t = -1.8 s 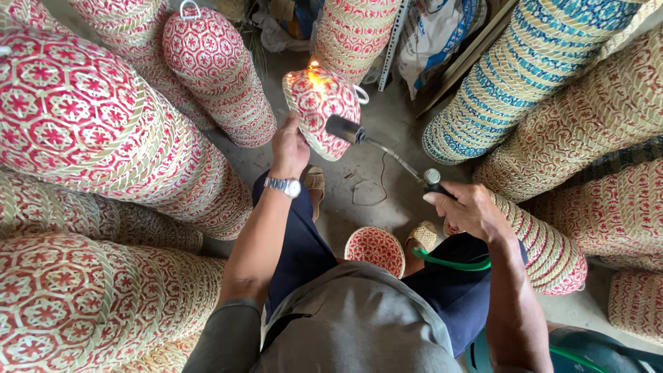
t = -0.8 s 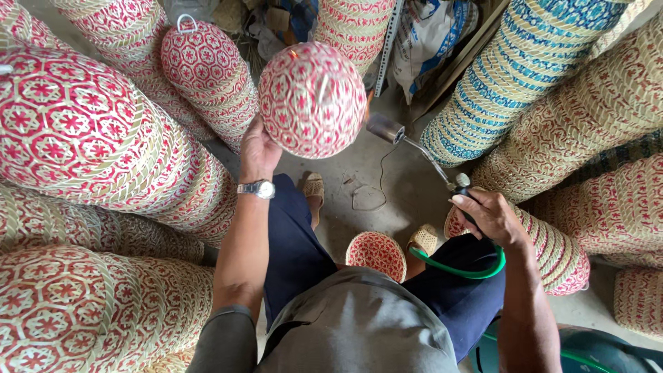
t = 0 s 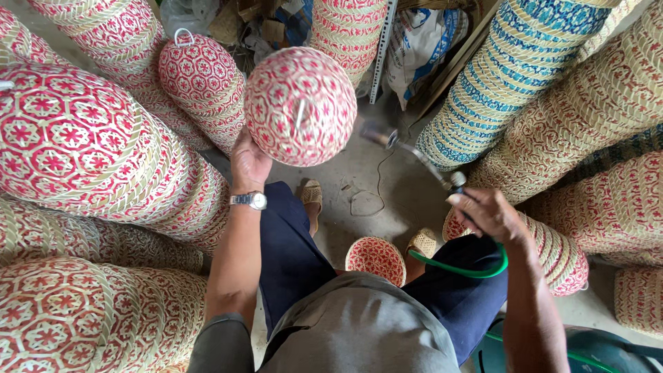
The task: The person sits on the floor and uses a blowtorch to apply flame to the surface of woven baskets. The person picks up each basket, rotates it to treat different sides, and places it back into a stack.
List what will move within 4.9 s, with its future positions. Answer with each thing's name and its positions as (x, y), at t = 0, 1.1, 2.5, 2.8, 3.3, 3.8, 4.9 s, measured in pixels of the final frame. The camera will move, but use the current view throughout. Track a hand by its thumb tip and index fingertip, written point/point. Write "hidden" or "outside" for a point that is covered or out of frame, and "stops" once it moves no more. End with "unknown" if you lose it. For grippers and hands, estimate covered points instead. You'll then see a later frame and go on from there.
gas blowtorch with green hose: (426, 163) (386, 148) (441, 143) (433, 140) (437, 150) (439, 151) (405, 136)
red patterned woven basket: (300, 106) (316, 120) (258, 70) (205, 54) (193, 63) (203, 62) (169, 58)
left hand: (245, 127)/(251, 117) (286, 129)/(290, 122) (225, 92)/(222, 83) (178, 89)/(180, 78) (169, 97)/(172, 94) (201, 73)/(170, 76) (387, 266)/(381, 250)
right hand: (449, 199)/(457, 217) (421, 185)/(433, 199) (452, 185)/(454, 204) (447, 184)/(449, 193) (446, 185)/(448, 195) (444, 186)/(446, 197) (417, 172)/(421, 185)

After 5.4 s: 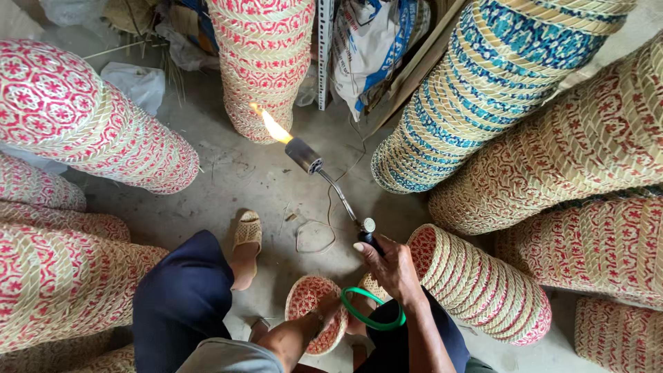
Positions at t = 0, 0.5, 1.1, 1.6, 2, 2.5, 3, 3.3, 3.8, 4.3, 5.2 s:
gas blowtorch with green hose: (340, 193) (364, 181) (372, 181) (373, 187) (358, 222) (308, 259) (303, 276) (299, 279) (314, 272) (305, 288) (323, 269)
red patterned woven basket: (315, 313) (321, 292) (318, 278) (310, 245) (245, 219) (159, 234) (155, 194) (155, 177) (159, 174) (150, 171) (156, 245)
left hand: (349, 299)/(347, 295) (348, 298)/(345, 300) (345, 311)/(339, 294) (304, 251)/(303, 252) (227, 214)/(233, 210) (106, 218)/(125, 229) (72, 202)/(102, 177) (86, 199)/(113, 175) (101, 198)/(124, 177) (87, 200)/(116, 175) (104, 217)/(124, 225)
right hand: (359, 247)/(366, 258) (374, 239)/(376, 237) (376, 233)/(380, 247) (377, 239)/(381, 250) (377, 274)/(383, 294) (346, 326)/(358, 348) (343, 348)/(356, 372) (342, 350)/(354, 371) (346, 343)/(355, 364) (332, 348)/(345, 360) (357, 337)/(369, 358)

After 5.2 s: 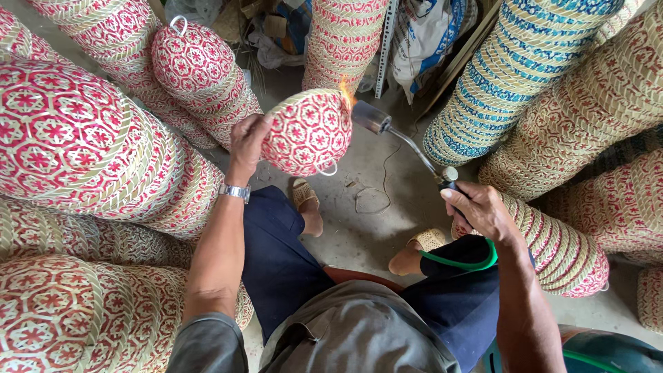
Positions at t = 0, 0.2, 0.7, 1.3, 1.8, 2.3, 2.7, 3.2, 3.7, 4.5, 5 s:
gas blowtorch with green hose: (416, 149) (397, 154) (403, 155) (386, 170) (396, 168) (403, 156) (410, 152) (414, 163) (413, 149) (386, 129) (435, 109)
red patterned woven basket: (307, 132) (308, 129) (317, 119) (296, 120) (296, 121) (298, 112) (305, 121) (303, 105) (295, 102) (334, 128) (366, 149)
left hand: (266, 120)/(270, 132) (280, 119)/(281, 134) (290, 131)/(297, 128) (262, 133)/(272, 126) (260, 138)/(271, 130) (253, 128)/(258, 125) (261, 123)/(268, 129) (254, 121)/(265, 116) (309, 150)/(309, 145) (334, 185)/(339, 178) (383, 212)/(382, 186)
right hand: (444, 192)/(451, 212) (431, 195)/(442, 211) (426, 199)/(436, 211) (416, 212)/(423, 219) (417, 206)/(427, 218) (429, 196)/(439, 216) (437, 191)/(446, 211) (439, 199)/(446, 220) (441, 189)/(449, 206) (406, 169)/(412, 174) (410, 165)/(422, 174)

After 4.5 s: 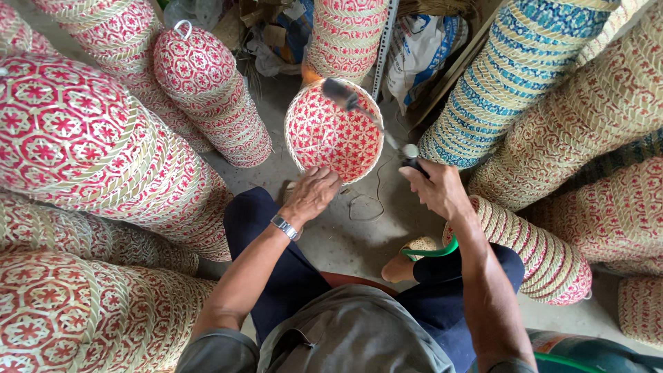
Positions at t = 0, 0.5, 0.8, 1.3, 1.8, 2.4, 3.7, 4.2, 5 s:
gas blowtorch with green hose: (385, 133) (432, 116) (415, 130) (382, 164) (367, 168) (348, 175) (394, 167) (405, 157) (400, 166)
red patterned woven basket: (334, 132) (365, 153) (372, 199) (355, 157) (331, 135) (327, 129) (308, 127) (312, 132) (342, 152)
left hand: (332, 187)/(338, 181) (380, 214)/(380, 189) (340, 168)/(328, 142) (318, 177)/(323, 170) (308, 171)/(302, 159) (306, 167)/(300, 155) (286, 160)/(283, 150) (280, 157)/(280, 148) (306, 164)/(309, 162)
right hand: (404, 172)/(410, 177) (407, 170)/(418, 179) (418, 185)/(432, 186) (405, 205)/(413, 207) (386, 204)/(398, 206) (375, 208)/(385, 205) (414, 204)/(422, 212) (424, 195)/(436, 217) (417, 201)/(429, 212)

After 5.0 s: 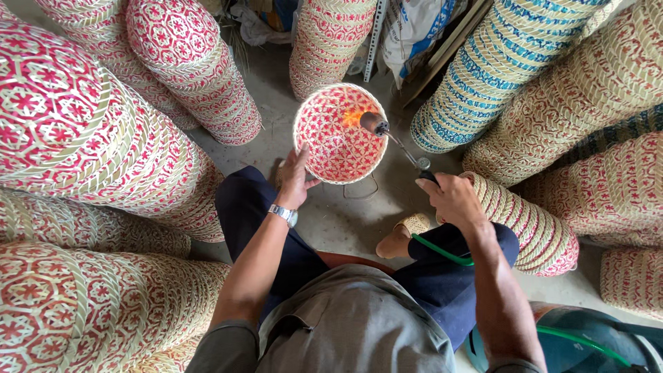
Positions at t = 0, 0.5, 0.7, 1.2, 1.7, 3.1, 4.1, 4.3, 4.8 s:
gas blowtorch with green hose: (402, 148) (392, 148) (402, 139) (417, 129) (409, 131) (388, 161) (435, 154) (432, 151) (391, 159)
red patterned woven basket: (341, 134) (360, 144) (346, 160) (346, 160) (335, 155) (323, 143) (320, 137) (308, 109) (307, 116)
left hand: (304, 147)/(307, 145) (315, 145)/(321, 143) (324, 159)/(321, 153) (342, 210)/(339, 189) (332, 202)/(339, 187) (307, 180)/(308, 179) (279, 151)/(287, 138) (267, 143)/(272, 130) (298, 135)/(299, 127)
right hand: (420, 185)/(432, 196) (407, 182)/(422, 185) (419, 178)/(426, 188) (429, 162)/(430, 182) (417, 163)/(416, 178) (410, 189)/(421, 196) (465, 184)/(468, 205) (463, 182)/(463, 199) (424, 191)/(429, 208)

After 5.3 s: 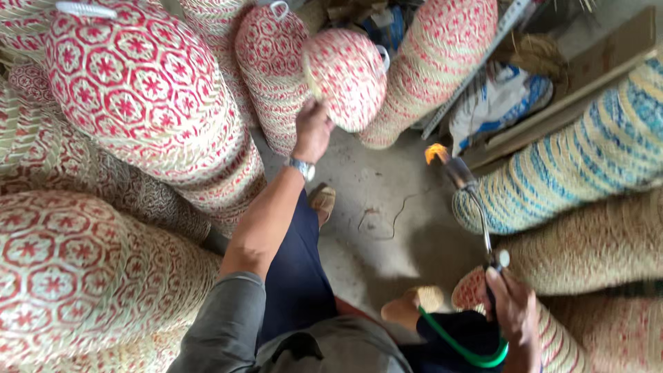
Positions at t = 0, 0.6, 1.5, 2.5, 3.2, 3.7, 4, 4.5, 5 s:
gas blowtorch with green hose: (484, 220) (482, 233) (464, 225) (440, 236) (426, 240) (426, 240) (429, 240) (428, 240) (498, 228)
red patterned woven basket: (345, 79) (283, 17) (278, 22) hidden hidden hidden hidden hidden hidden
short stack of nested red woven baskets: (539, 332) (539, 332) (539, 332) (539, 332) (548, 345) (529, 331) (511, 312) stops
left hand: (326, 99)/(329, 95) (266, 40)/(268, 37) (298, 57)/(289, 9) (428, 283)/(428, 285) (415, 284)/(415, 281) (418, 285)/(417, 283) (419, 285)/(419, 283) (418, 285)/(418, 282) (485, 281)/(486, 266)
right hand: (493, 273)/(485, 293) (483, 284)/(476, 282) (466, 275)/(457, 280) (412, 293)/(439, 275) (486, 305)/(526, 314) (480, 304)/(512, 301) (465, 285)/(493, 285) (550, 341)/(559, 348) (472, 295)/(503, 269)

